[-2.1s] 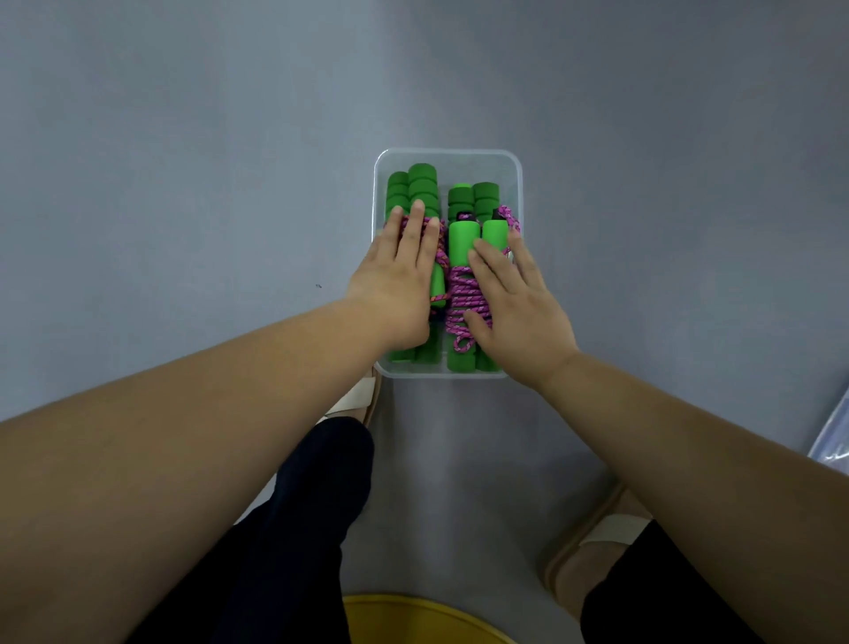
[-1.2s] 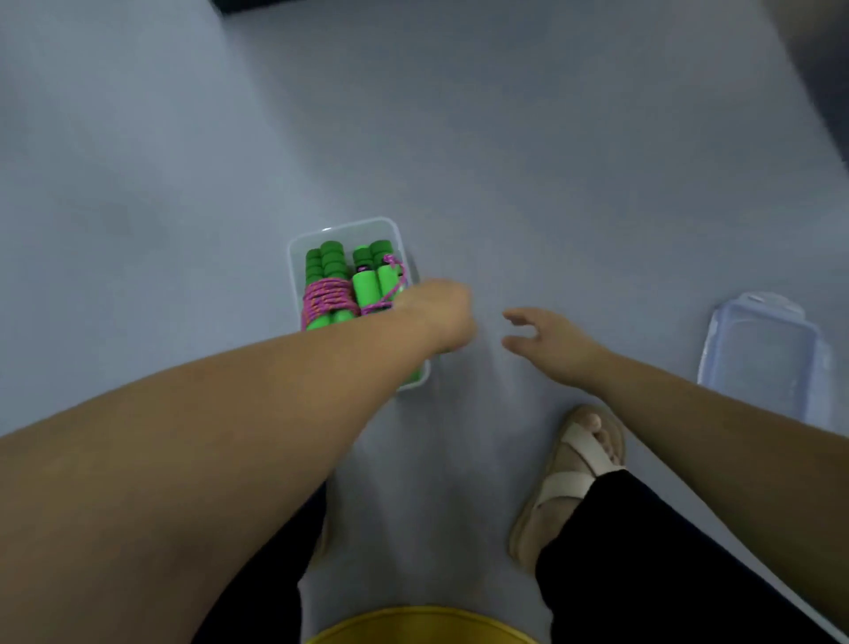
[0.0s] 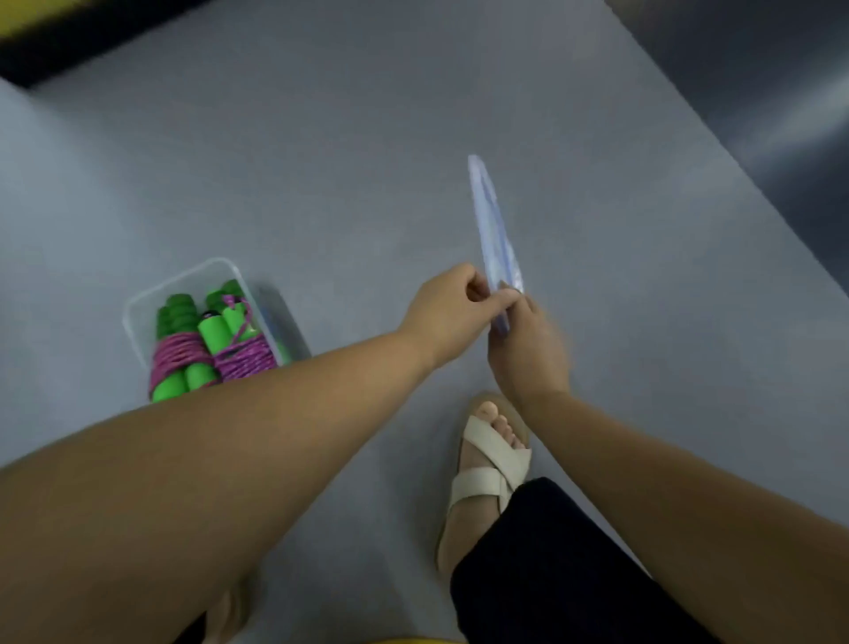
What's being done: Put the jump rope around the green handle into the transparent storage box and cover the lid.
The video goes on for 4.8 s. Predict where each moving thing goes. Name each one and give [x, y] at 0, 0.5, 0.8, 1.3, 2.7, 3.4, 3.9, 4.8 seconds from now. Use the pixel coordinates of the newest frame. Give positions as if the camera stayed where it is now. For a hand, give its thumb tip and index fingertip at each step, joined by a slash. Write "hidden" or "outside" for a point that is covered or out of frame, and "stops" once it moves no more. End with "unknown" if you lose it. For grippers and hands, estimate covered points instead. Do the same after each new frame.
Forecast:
clear plastic lid with blue rim: [495, 239] [226, 256] [279, 339] [277, 342] [287, 346] [289, 346] [291, 344] [284, 345]
transparent storage box with jump ropes: [208, 343] [208, 343] [208, 343] [208, 343] [229, 362] stops
left hand: [510, 288]/[492, 302] [72, 304]/[99, 319] [148, 377]/[146, 375] [159, 375]/[143, 406] [178, 380]/[153, 375] [171, 384]/[174, 374] [169, 383]/[161, 376] [170, 385]/[165, 389]
right hand: [495, 313]/[496, 284] [197, 296]/[188, 298] [261, 323]/[285, 329] [259, 350]/[288, 334] [272, 338]/[287, 338] [240, 312]/[256, 329] [246, 325]/[271, 320] [270, 356]/[291, 356]

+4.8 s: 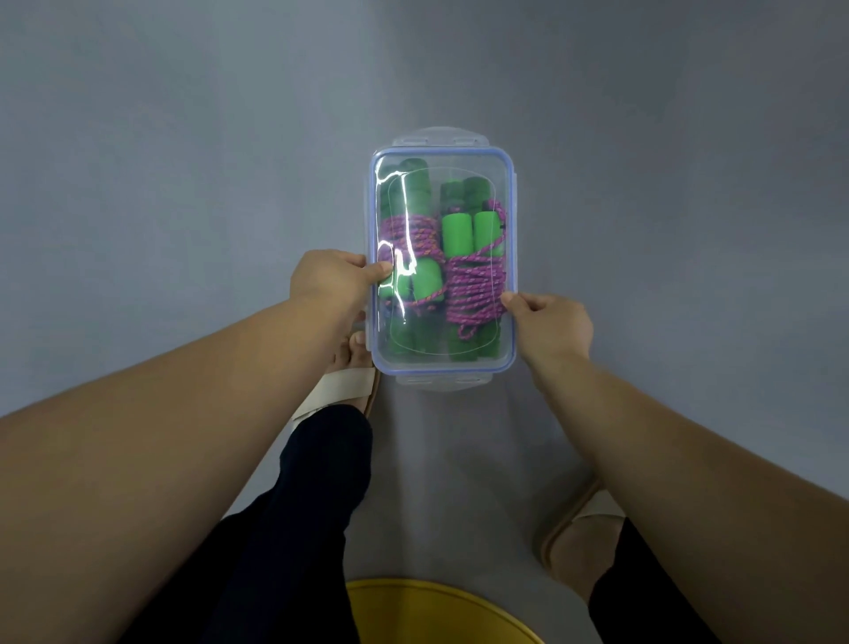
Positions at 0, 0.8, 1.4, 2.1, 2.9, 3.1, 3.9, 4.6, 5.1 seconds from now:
clear plastic lid with blue rim: [442, 260] [445, 263] [461, 272] [462, 269] [459, 268] stops
transparent storage box with jump ropes: [442, 266] [444, 268] [460, 277] [461, 275] stops
left hand: [391, 263]/[365, 259] [386, 311]/[365, 304] [402, 281]/[365, 206] [406, 188]/[382, 151] [489, 256]/[463, 191] [493, 251]/[467, 187] [502, 262]/[483, 193] [514, 279]/[502, 204] [514, 279]/[502, 204]
right hand: [508, 287]/[512, 293] [500, 294]/[510, 298] [511, 265]/[553, 238] [528, 192]/[531, 181] [524, 207]/[530, 163] [470, 171]/[469, 144] [519, 297]/[547, 277] [508, 297]/[512, 299] [512, 236]/[505, 245]

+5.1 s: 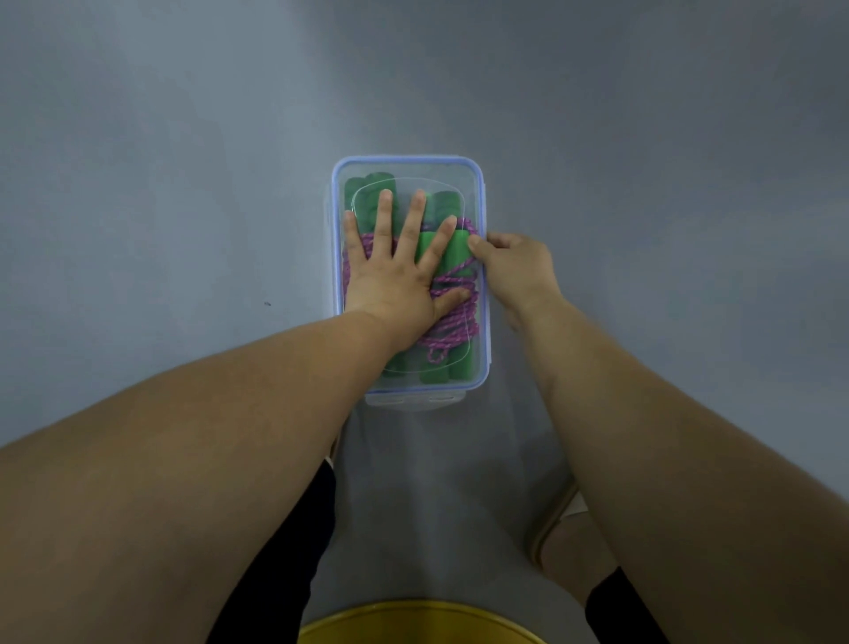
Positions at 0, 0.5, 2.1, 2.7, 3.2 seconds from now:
clear plastic lid with blue rim: [410, 274] [411, 275] [441, 285] [466, 242] [465, 242]
transparent storage box with jump ropes: [410, 279] [411, 281] [438, 292] [465, 248] [464, 248]
left hand: [470, 283]/[449, 205] [365, 262]/[367, 209] [396, 381]/[394, 385] [477, 324]/[508, 251] [477, 325]/[509, 252]
right hand: [464, 238]/[458, 248] [370, 310]/[414, 234] [475, 352]/[488, 361] [526, 325]/[540, 305] [539, 305]/[530, 305]

